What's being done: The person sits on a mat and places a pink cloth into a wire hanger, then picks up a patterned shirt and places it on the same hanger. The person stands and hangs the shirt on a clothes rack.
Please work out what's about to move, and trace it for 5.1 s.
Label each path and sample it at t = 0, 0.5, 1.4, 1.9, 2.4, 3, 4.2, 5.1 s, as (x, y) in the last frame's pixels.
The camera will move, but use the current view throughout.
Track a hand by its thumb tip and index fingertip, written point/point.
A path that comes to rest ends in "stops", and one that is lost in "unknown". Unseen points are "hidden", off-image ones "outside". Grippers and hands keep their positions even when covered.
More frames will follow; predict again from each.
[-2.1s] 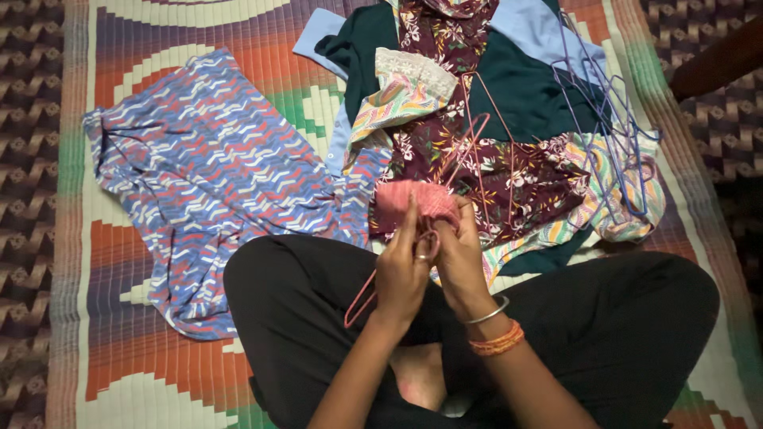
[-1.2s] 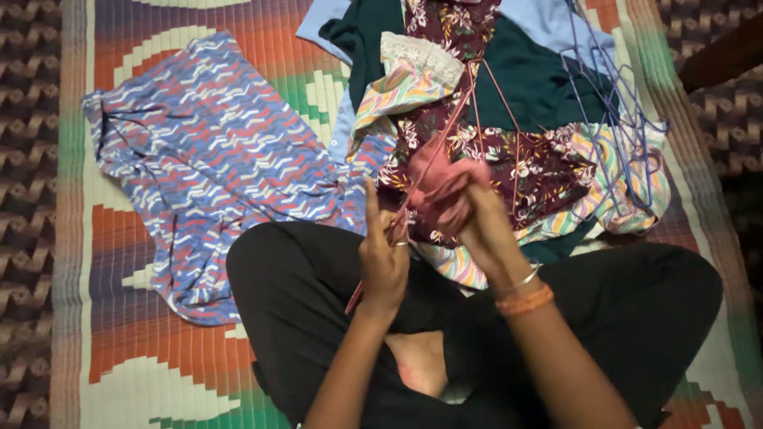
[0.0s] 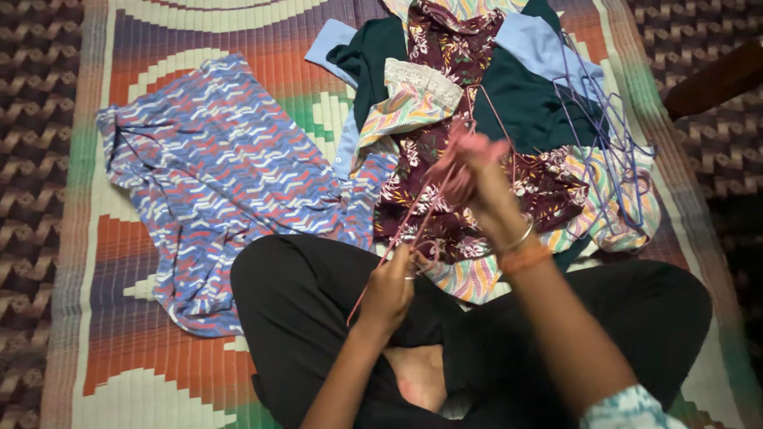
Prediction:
pink cloth: (463, 161) (464, 152) (429, 199) (422, 216) (422, 210) (452, 157) (436, 201) (451, 219)
pink wire hanger: (411, 224) (413, 219) (407, 215) (401, 211) (400, 213) (404, 219) (382, 213) (451, 224)
left hand: (410, 258)/(413, 255) (413, 253)/(414, 265) (402, 250)/(407, 261) (403, 250)/(409, 262) (403, 253)/(406, 272) (407, 263)/(411, 280) (352, 138)/(369, 182) (457, 178)/(451, 206)
right hand: (460, 142)/(450, 152) (469, 135)/(456, 135) (434, 176)/(421, 178) (423, 199)/(413, 200) (424, 194)/(418, 198) (449, 118)/(440, 121) (429, 196)/(418, 203) (432, 209)/(440, 202)

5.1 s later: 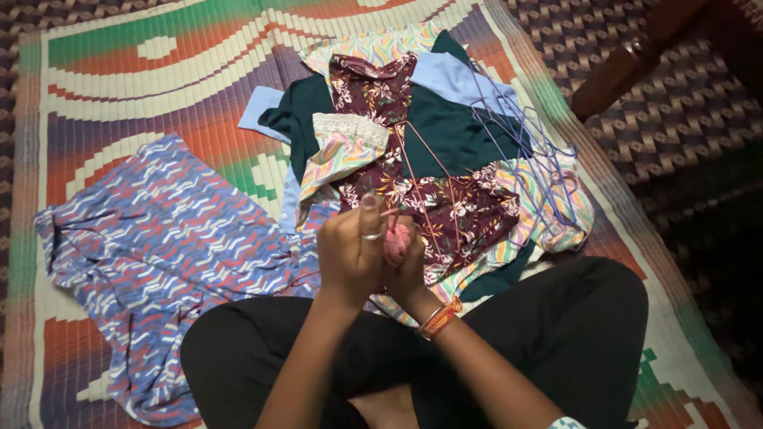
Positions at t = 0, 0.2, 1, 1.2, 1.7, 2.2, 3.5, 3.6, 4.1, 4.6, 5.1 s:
pink cloth: (397, 243) (381, 257) (367, 238) (364, 256) (356, 191) (362, 266) (419, 247) (423, 256) (432, 236) (463, 208) (458, 239)
pink wire hanger: (379, 244) (373, 241) (353, 206) (341, 199) (333, 195) (331, 212) (297, 239) (297, 235) (300, 230) (371, 240) (346, 262)
left hand: (370, 202)/(381, 229) (364, 193)/(373, 213) (338, 174)/(346, 203) (319, 167)/(338, 197) (315, 165)/(335, 189) (309, 177)/(329, 200) (114, 219)/(153, 237) (112, 215)/(152, 232) (128, 198)/(157, 236) (240, 254)/(257, 267) (208, 259)/(226, 269)
right hand: (376, 237)/(384, 230) (379, 258)/(383, 256) (359, 240)/(365, 223) (363, 263)/(370, 245) (351, 216)/(349, 173) (367, 260)/(360, 250) (424, 236)/(417, 229) (426, 237)/(413, 227) (436, 226)/(438, 219) (486, 175)/(481, 170) (431, 234)/(439, 230)

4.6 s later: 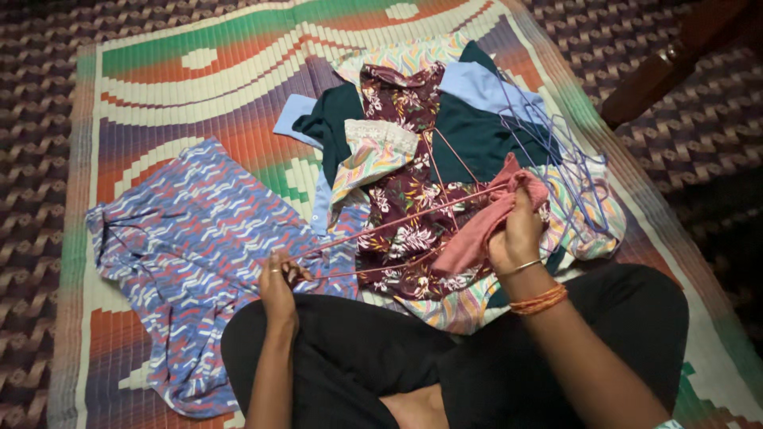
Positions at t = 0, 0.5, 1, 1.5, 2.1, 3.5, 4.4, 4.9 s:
pink cloth: (495, 214) (492, 246) (469, 214) (491, 205) (480, 220) (464, 199) (489, 216) (478, 156)
pink wire hanger: (399, 244) (374, 265) (379, 248) (388, 239) (383, 250) (389, 239) (391, 250) (397, 216)
left hand: (272, 254)/(287, 268) (242, 259)/(258, 270) (253, 259)/(266, 268) (270, 246)/(283, 255) (270, 248)/(280, 247) (264, 244)/(280, 252) (273, 242)/(286, 249) (284, 247)/(295, 253)
right hand: (519, 181)/(515, 176) (464, 241)/(473, 236) (483, 172)/(476, 174) (480, 190)/(475, 186) (501, 218)/(475, 193) (460, 183)/(457, 176) (482, 218)/(469, 215) (473, 141)/(489, 134)

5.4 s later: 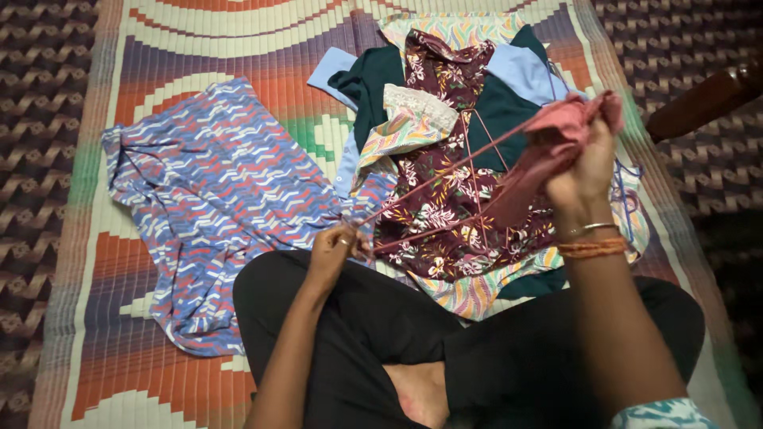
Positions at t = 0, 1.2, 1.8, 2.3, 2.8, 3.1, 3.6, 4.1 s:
pink cloth: (552, 141) (433, 210) (425, 203) (445, 195) (429, 220) (429, 212) (430, 221) (439, 227)
pink wire hanger: (459, 191) (380, 179) (384, 176) (385, 175) (389, 176) (387, 177) (387, 175) (395, 178)
left hand: (351, 228)/(356, 247) (359, 212)/(375, 233) (363, 209)/(375, 233) (365, 210)/(377, 231) (364, 213)/(378, 234) (366, 212)/(379, 233) (364, 213)/(377, 235) (371, 215)/(383, 236)
right hand: (608, 106)/(581, 102) (449, 169)/(432, 158) (440, 193)/(423, 179) (456, 187)/(438, 171) (451, 184)/(434, 188) (454, 198)/(437, 191) (455, 187)/(437, 189) (462, 192)/(453, 207)

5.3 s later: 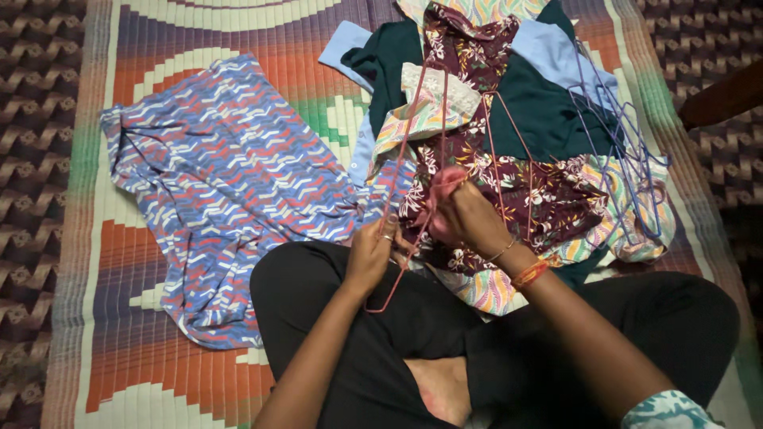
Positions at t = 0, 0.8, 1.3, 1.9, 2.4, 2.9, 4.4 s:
pink cloth: (444, 200) (447, 224) (445, 218) (474, 202) (445, 197) (470, 224) (446, 218)
pink wire hanger: (416, 185) (411, 177) (417, 176) (421, 178) (408, 176) (399, 175) (406, 183)
right hand: (441, 205)/(443, 195) (443, 193)/(441, 195) (461, 178)/(454, 191) (523, 170)/(506, 169) (456, 188)/(452, 178) (511, 171)/(473, 170) (470, 190)/(453, 196)

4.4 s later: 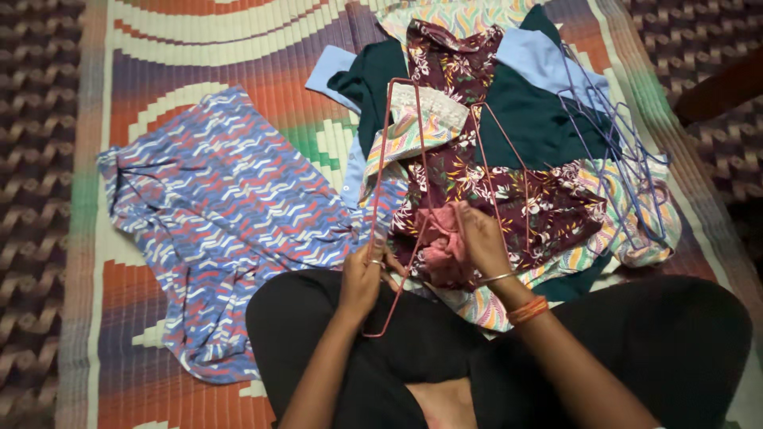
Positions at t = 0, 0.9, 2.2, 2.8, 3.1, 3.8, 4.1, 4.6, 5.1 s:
pink cloth: (442, 236) (460, 230) (464, 224) (464, 229) (439, 223) (443, 230) (420, 234) (457, 218) (549, 187)
pink wire hanger: (399, 205) (389, 209) (383, 202) (381, 208) (395, 210) (384, 198) (378, 202) (410, 249) (447, 233)
left hand: (378, 241)/(391, 262) (370, 246)/(385, 263) (366, 238)/(382, 256) (364, 243)/(380, 258) (372, 244)/(385, 264) (366, 236)/(383, 255) (362, 239)/(383, 256) (376, 258)/(348, 238) (400, 236)/(394, 233)
right hand: (463, 207)/(447, 214) (479, 201)/(469, 196) (498, 190)/(475, 196) (477, 184)/(465, 196) (447, 215)/(438, 203) (457, 189)/(437, 205) (448, 201)/(426, 203) (413, 218)/(420, 216) (592, 143)/(574, 151)

